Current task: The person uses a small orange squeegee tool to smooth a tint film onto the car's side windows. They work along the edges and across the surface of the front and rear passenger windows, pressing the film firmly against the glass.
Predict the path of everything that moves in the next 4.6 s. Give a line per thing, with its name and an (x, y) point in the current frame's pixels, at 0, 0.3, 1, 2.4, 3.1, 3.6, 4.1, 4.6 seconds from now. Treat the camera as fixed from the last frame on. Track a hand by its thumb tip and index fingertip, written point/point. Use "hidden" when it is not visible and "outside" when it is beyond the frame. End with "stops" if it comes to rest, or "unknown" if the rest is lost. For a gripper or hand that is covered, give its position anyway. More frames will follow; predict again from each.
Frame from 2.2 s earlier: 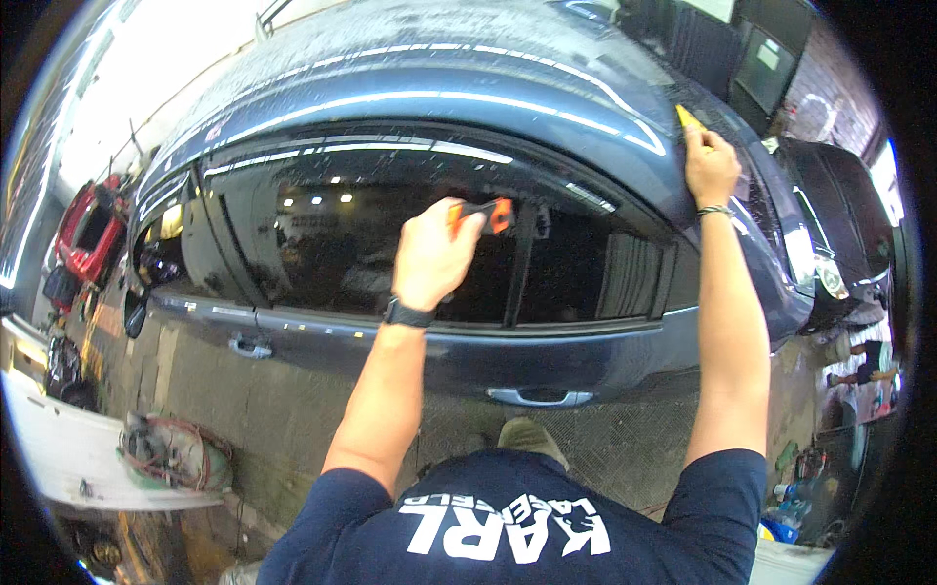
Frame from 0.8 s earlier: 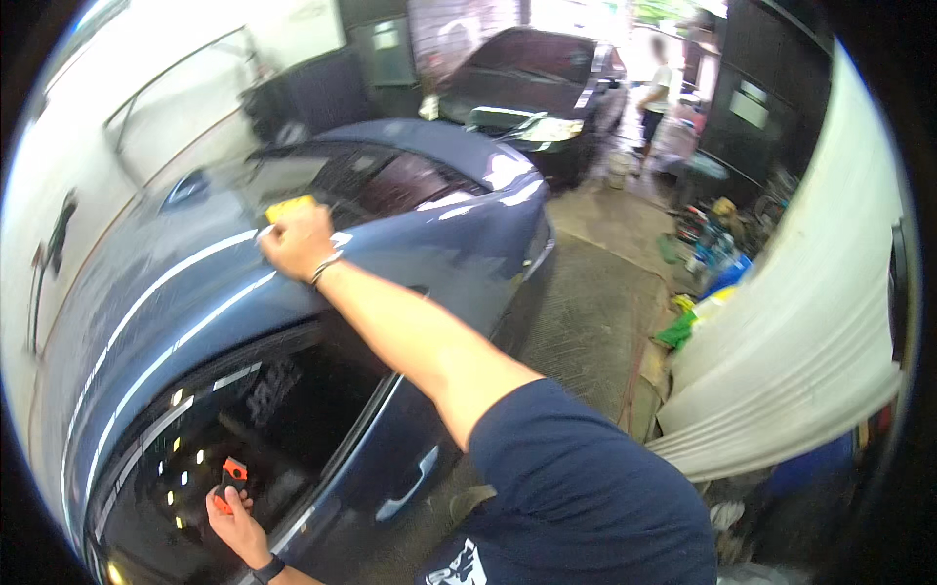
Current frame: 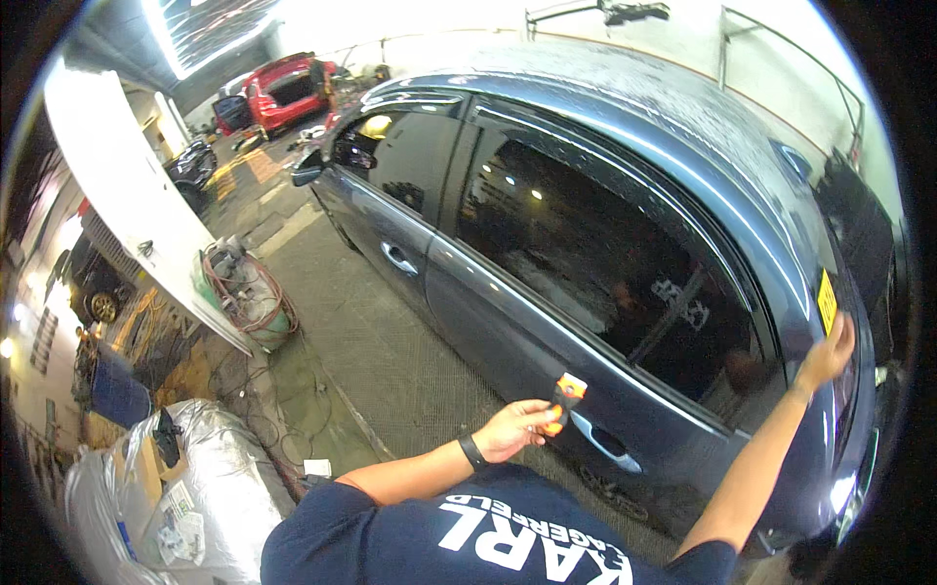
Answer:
orange and black scraper tool: (564, 402) (580, 344) (606, 301) (670, 281) (672, 273) (659, 287) (653, 292) (671, 275)
left hand: (554, 407)/(560, 409) (575, 358)/(580, 362) (595, 321)/(597, 329) (516, 127)/(523, 112) (486, 69)/(479, 59) (485, 70)/(478, 63) stops
right hand: (836, 319)/(839, 316) (573, 389)/(591, 371) (582, 325)/(601, 318) (646, 294)/(665, 289) (656, 279)/(675, 274) (637, 300)/(655, 295) (650, 314)/(642, 306) (672, 293)/(657, 297)

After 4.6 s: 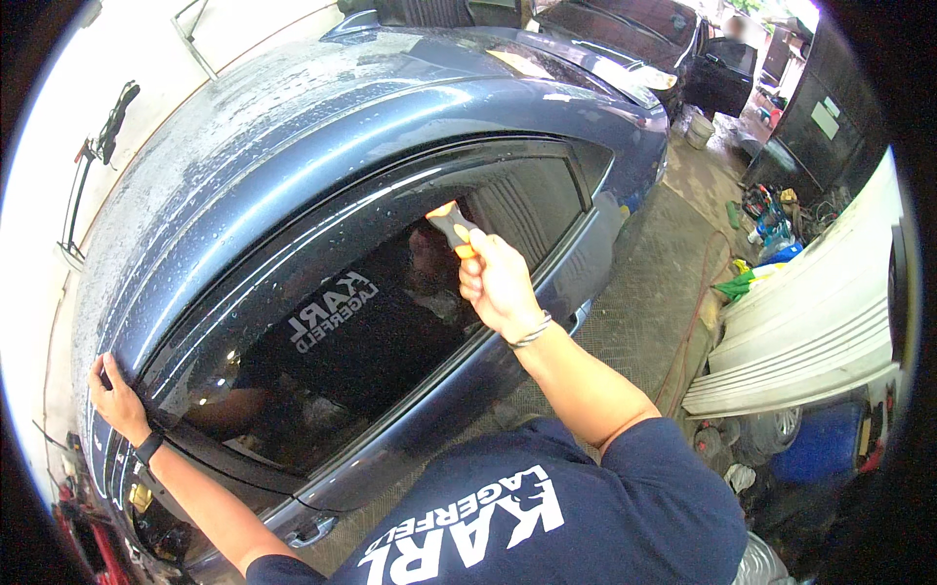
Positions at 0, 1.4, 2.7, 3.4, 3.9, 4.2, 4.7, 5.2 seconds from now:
orange and black scraper tool: (454, 228) (455, 260) (446, 229) (430, 267) (427, 252) (423, 252) (440, 245) (443, 233)
right hand: (476, 234)/(473, 254) (467, 293)/(470, 282) (456, 259)/(453, 246) (447, 302)/(442, 295) (442, 289)/(437, 278) (435, 287)/(431, 276) (451, 278)/(446, 267) (449, 267)/(447, 258)

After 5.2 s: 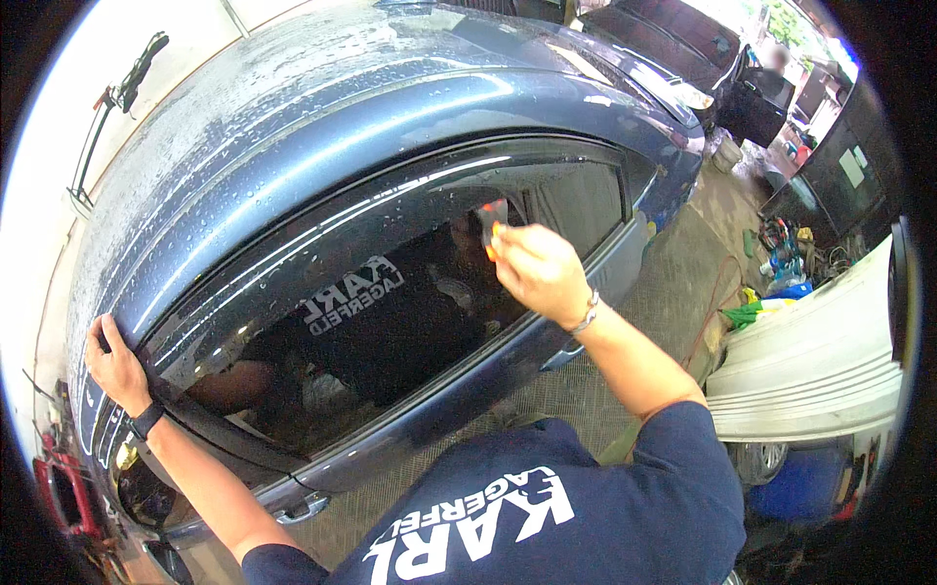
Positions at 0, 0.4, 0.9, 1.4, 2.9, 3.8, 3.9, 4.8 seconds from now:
orange and black scraper tool: (495, 225) (457, 249) (444, 243) (418, 254) (406, 311) (392, 304) (372, 287) (332, 299)
right hand: (496, 261)/(496, 251) (467, 292)/(468, 284) (453, 269)/(452, 259) (430, 277)/(430, 269) (429, 348)/(424, 340) (407, 338)/(400, 331) (385, 310)/(378, 302) (348, 319)/(341, 309)

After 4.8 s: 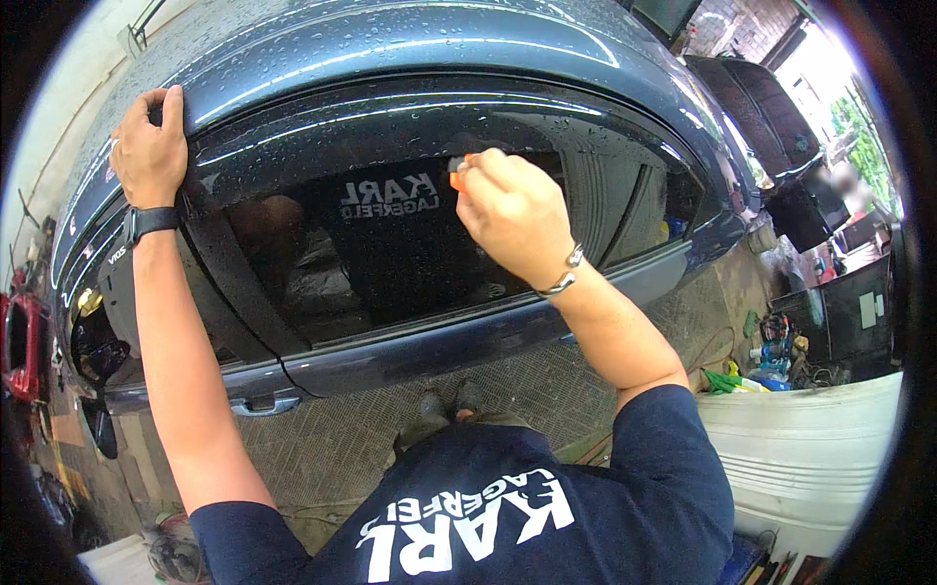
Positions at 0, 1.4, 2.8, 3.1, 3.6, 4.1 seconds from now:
orange and black scraper tool: (460, 173) (437, 198) (417, 226) (402, 195) (382, 212) (367, 237)
left hand: (176, 88)/(162, 94) (245, 120)/(204, 69) (257, 115)/(212, 64) (252, 120)/(207, 68) (256, 117)/(211, 66) (260, 117)/(215, 65)
right hand: (466, 199)/(466, 186) (440, 234)/(439, 225) (424, 263)/(417, 253) (407, 219)/(401, 208) (390, 249)/(381, 235) (372, 272)/(363, 259)

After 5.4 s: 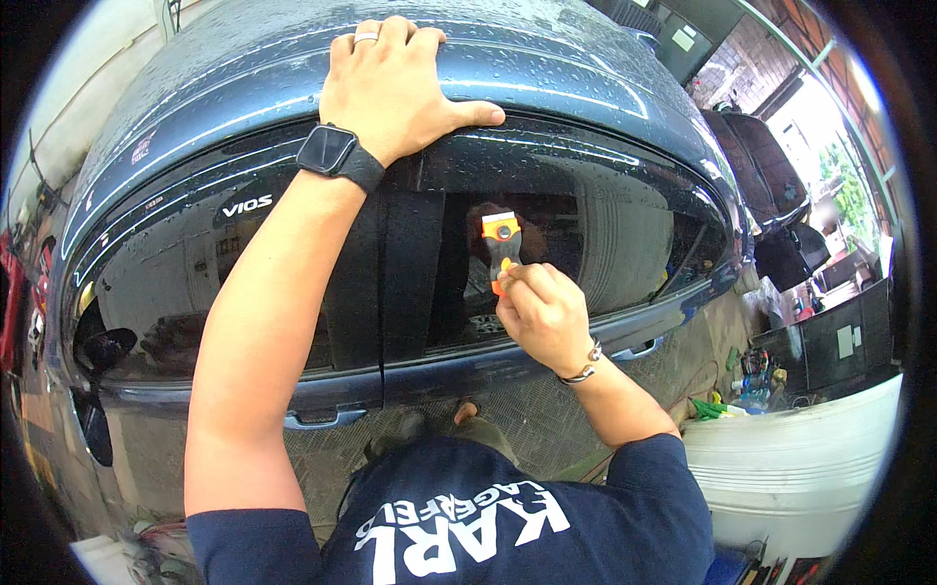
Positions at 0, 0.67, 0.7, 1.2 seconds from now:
orange and black scraper tool: (504, 249) (482, 211) (478, 224) (474, 237)
right hand: (503, 291)/(507, 288) (483, 250)/(486, 247) (483, 262)/(485, 258) (477, 283)/(476, 274)

